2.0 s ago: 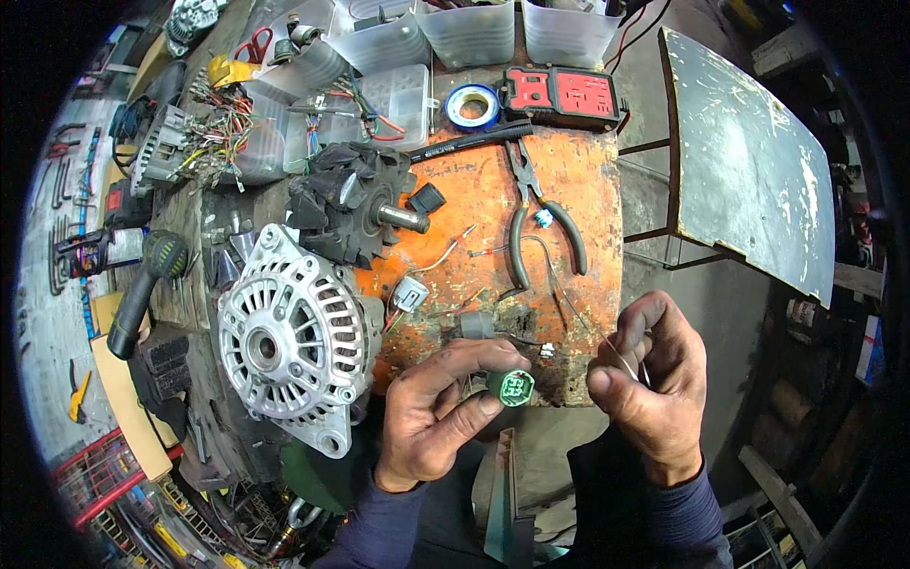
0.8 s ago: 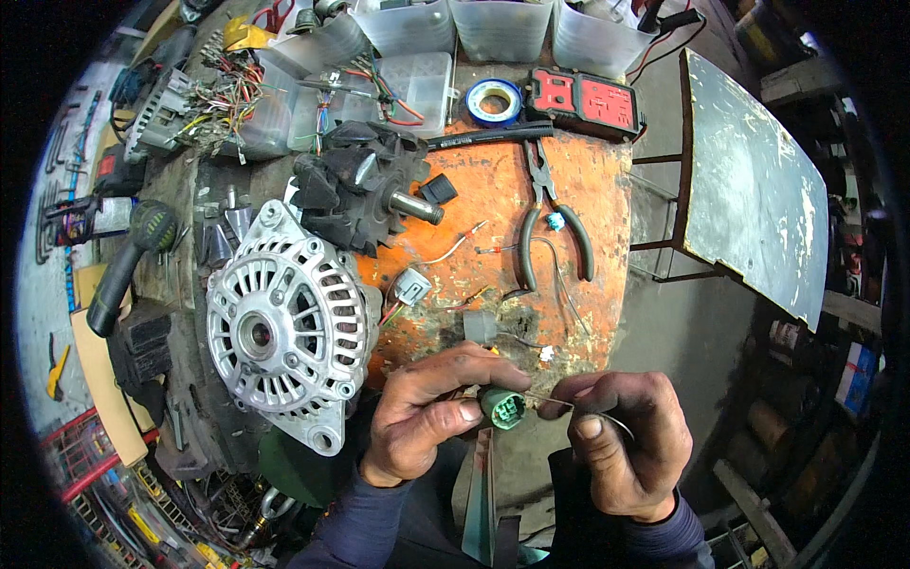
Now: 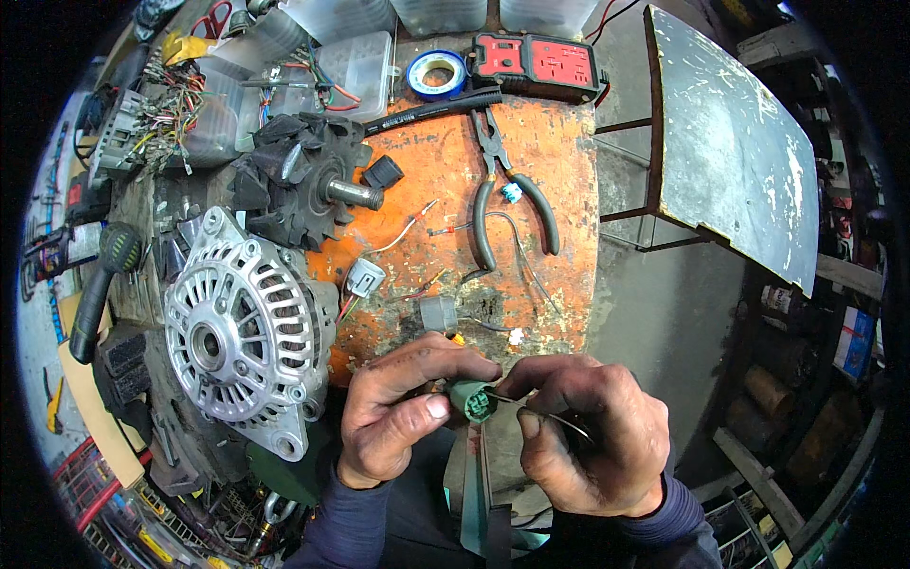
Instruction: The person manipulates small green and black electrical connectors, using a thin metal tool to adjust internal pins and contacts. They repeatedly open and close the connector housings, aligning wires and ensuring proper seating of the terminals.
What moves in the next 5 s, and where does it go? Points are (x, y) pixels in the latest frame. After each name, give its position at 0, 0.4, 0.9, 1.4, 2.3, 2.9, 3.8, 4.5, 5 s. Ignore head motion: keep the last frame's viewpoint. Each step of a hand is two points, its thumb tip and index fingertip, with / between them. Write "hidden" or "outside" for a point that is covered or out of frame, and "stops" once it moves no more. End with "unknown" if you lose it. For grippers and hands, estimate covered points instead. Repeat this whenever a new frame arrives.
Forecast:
green round connector with wires: (473, 401) (482, 400) (492, 391) (504, 383) (536, 383) (525, 398) (507, 393) (506, 391) (514, 378)
thin metal pick: (547, 414) (547, 412) (527, 397) (549, 391) (585, 381) (571, 389) hidden hidden hidden
left hand: (443, 412)/(484, 361) (456, 408)/(491, 363) (462, 403)/(492, 363) (488, 402)/(465, 320) (471, 403)/(485, 394) (476, 397)/(471, 383) (449, 392)/(471, 369) (465, 387)/(470, 368) (488, 370)/(500, 358)
right hand: (520, 417)/(545, 400) (520, 425)/(530, 392) (533, 402)/(538, 392) (514, 417)/(519, 363) (539, 413)/(561, 358) (539, 423)/(540, 380) (530, 414)/(521, 383) (528, 419)/(523, 383) (527, 401)/(523, 367)

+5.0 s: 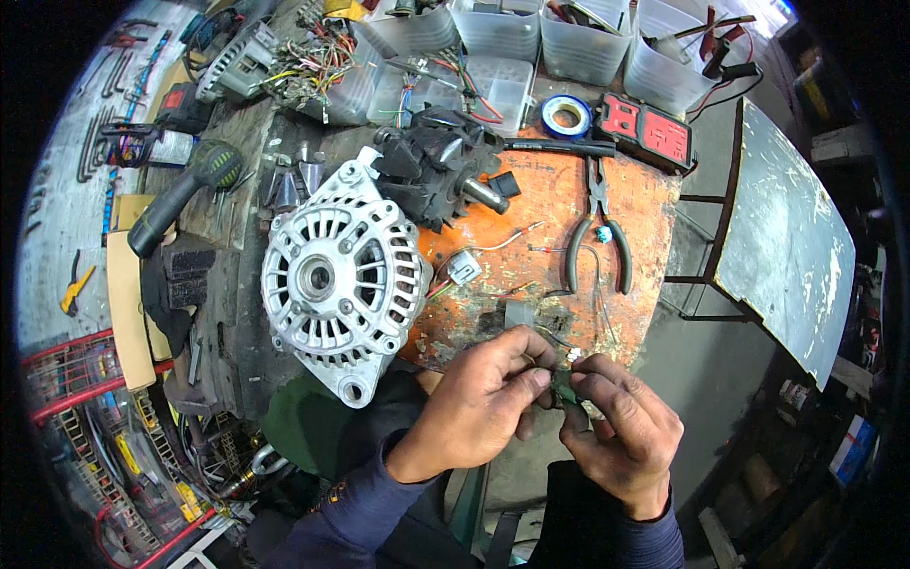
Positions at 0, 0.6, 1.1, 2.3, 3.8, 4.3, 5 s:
green round connector with wires: (564, 387) (573, 388) (569, 384) (562, 386) (567, 381) (569, 337) (559, 310)
thin metal pick: hidden hidden (589, 388) (600, 400) hidden (609, 338) (613, 322)
short wire with metal terminal: hidden hidden hidden hidden hidden (539, 363) (517, 367)
left hand: (544, 376)/(554, 369) (543, 372)/(555, 370) (539, 355)/(560, 359) (535, 364)/(554, 363) (538, 359)/(549, 348) (524, 357)/(527, 360) (502, 363)/(523, 382)
right hand: (568, 411)/(579, 377) (574, 410)/(592, 378) (581, 409)/(607, 393) (583, 420)/(620, 416) (557, 415)/(581, 372) (572, 354)/(585, 321) (573, 331)/(589, 302)

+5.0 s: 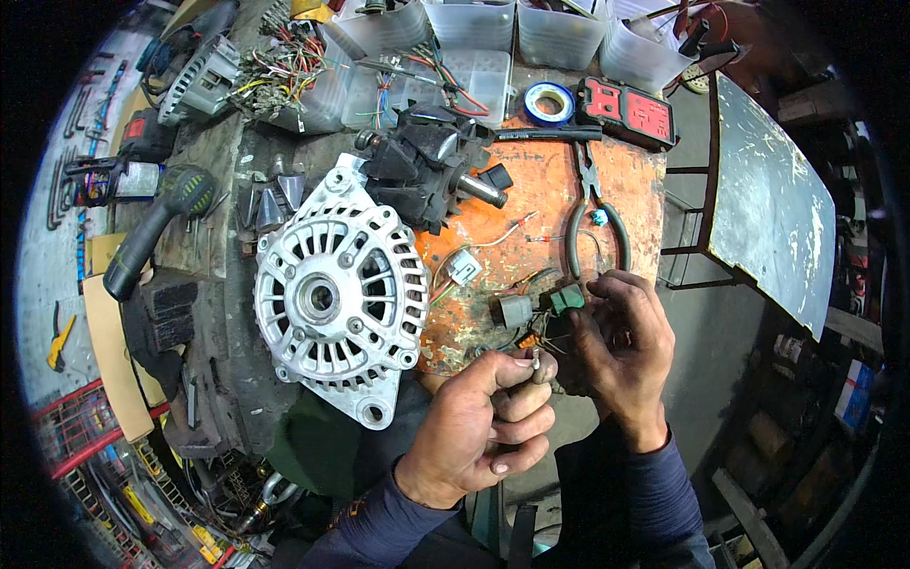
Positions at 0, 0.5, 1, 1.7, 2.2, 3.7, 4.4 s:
gray connector with black wires: (515, 310) (515, 310) (515, 310) (497, 306) (496, 300) outside outside
short wire with metal terminal: (536, 361) (514, 370) (584, 404) (583, 383) (585, 374) outside outside
left hand: (520, 360)/(544, 376) (501, 367)/(510, 362) (549, 400)/(553, 357) (503, 321)/(497, 270) (495, 319)/(474, 262) outside outside
right hand: (581, 317)/(594, 287) (580, 371)/(593, 336) (601, 386)/(588, 375) (591, 357)/(585, 353) (589, 352)/(581, 343) outside outside

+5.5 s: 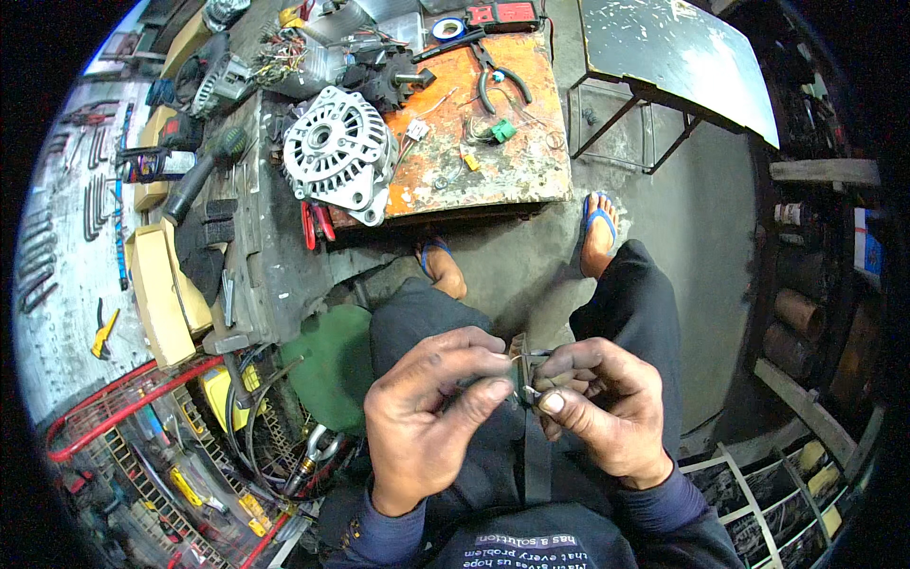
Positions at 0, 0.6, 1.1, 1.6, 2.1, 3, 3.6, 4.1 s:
gray connector with black wires: (509, 381) (494, 383) (495, 385) (492, 384) (492, 397) (506, 398) (507, 400) (496, 371)
short wire with metal terminal: (532, 394) (511, 405) (510, 405) (518, 397) (515, 403) (556, 420) (561, 410) (557, 369)
left hand: (503, 386)/(494, 346) (482, 408)/(467, 338) (497, 410)/(466, 339) (490, 411)/(464, 349) (502, 428)/(467, 367) (505, 428)/(486, 379) (504, 421)/(487, 374) (512, 381)/(502, 344)
right hand: (544, 400)/(538, 368) (521, 417)/(568, 373) (517, 413)/(559, 374) (523, 420)/(537, 385) (528, 420)/(537, 402) (525, 423)/(529, 402) (528, 421)/(538, 401) (520, 378)/(522, 370)

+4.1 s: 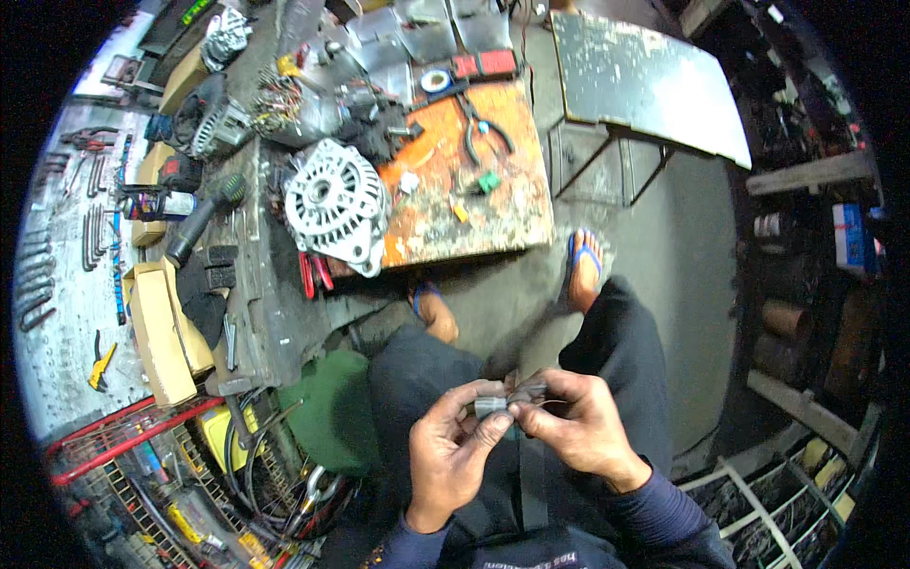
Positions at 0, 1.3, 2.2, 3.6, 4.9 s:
green round connector with wires: (488, 182) (483, 195) (482, 222) (492, 240) (498, 245)
thin metal pick: hidden (512, 153) (515, 182) hidden hidden
gray connector with black wires: (491, 407) (426, 207) stops
left hand: (506, 416)/(494, 384) (484, 212)/(486, 182) (498, 242)/(476, 211) (493, 269)/(484, 228) (499, 277)/(489, 231)
right hand: (513, 412)/(514, 406) (522, 200)/(530, 187) (516, 235)/(525, 213) (498, 273)/(508, 234) (502, 280)/(514, 235)

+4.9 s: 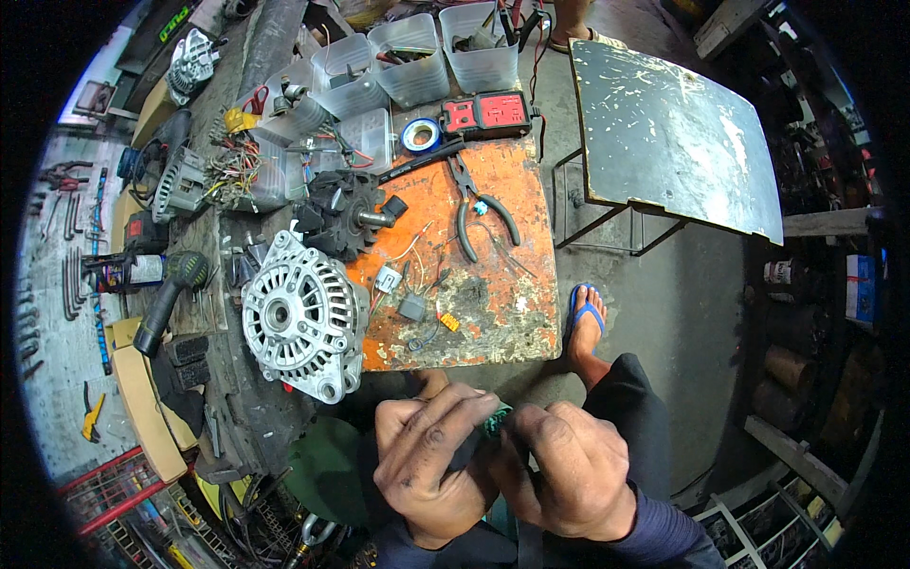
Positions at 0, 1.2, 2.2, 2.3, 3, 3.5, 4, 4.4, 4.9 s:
green round connector with wires: (496, 420) (499, 428) (516, 424) (520, 422) (552, 409) (549, 414) (539, 446) (515, 435) (519, 423)
thin metal pick: hidden (552, 431) (538, 414) (558, 414) (594, 391) (591, 394) (578, 424) (544, 440) (544, 429)
left hand: (496, 430)/(487, 394) (506, 430)/(493, 395) (510, 432)/(506, 403) (513, 433)/(509, 398) (472, 420)/(496, 413) (482, 439)/(492, 427) (496, 469)/(485, 453) (483, 435)/(483, 421) (487, 423)/(491, 403)
right hand: (498, 452)/(517, 414) (520, 446)/(533, 417) (502, 445)/(522, 391) (515, 439)/(531, 391) (561, 429)/(561, 372) (554, 436)/(556, 382) (546, 464)/(550, 416) (526, 470)/(530, 411) (530, 461)/(538, 409)

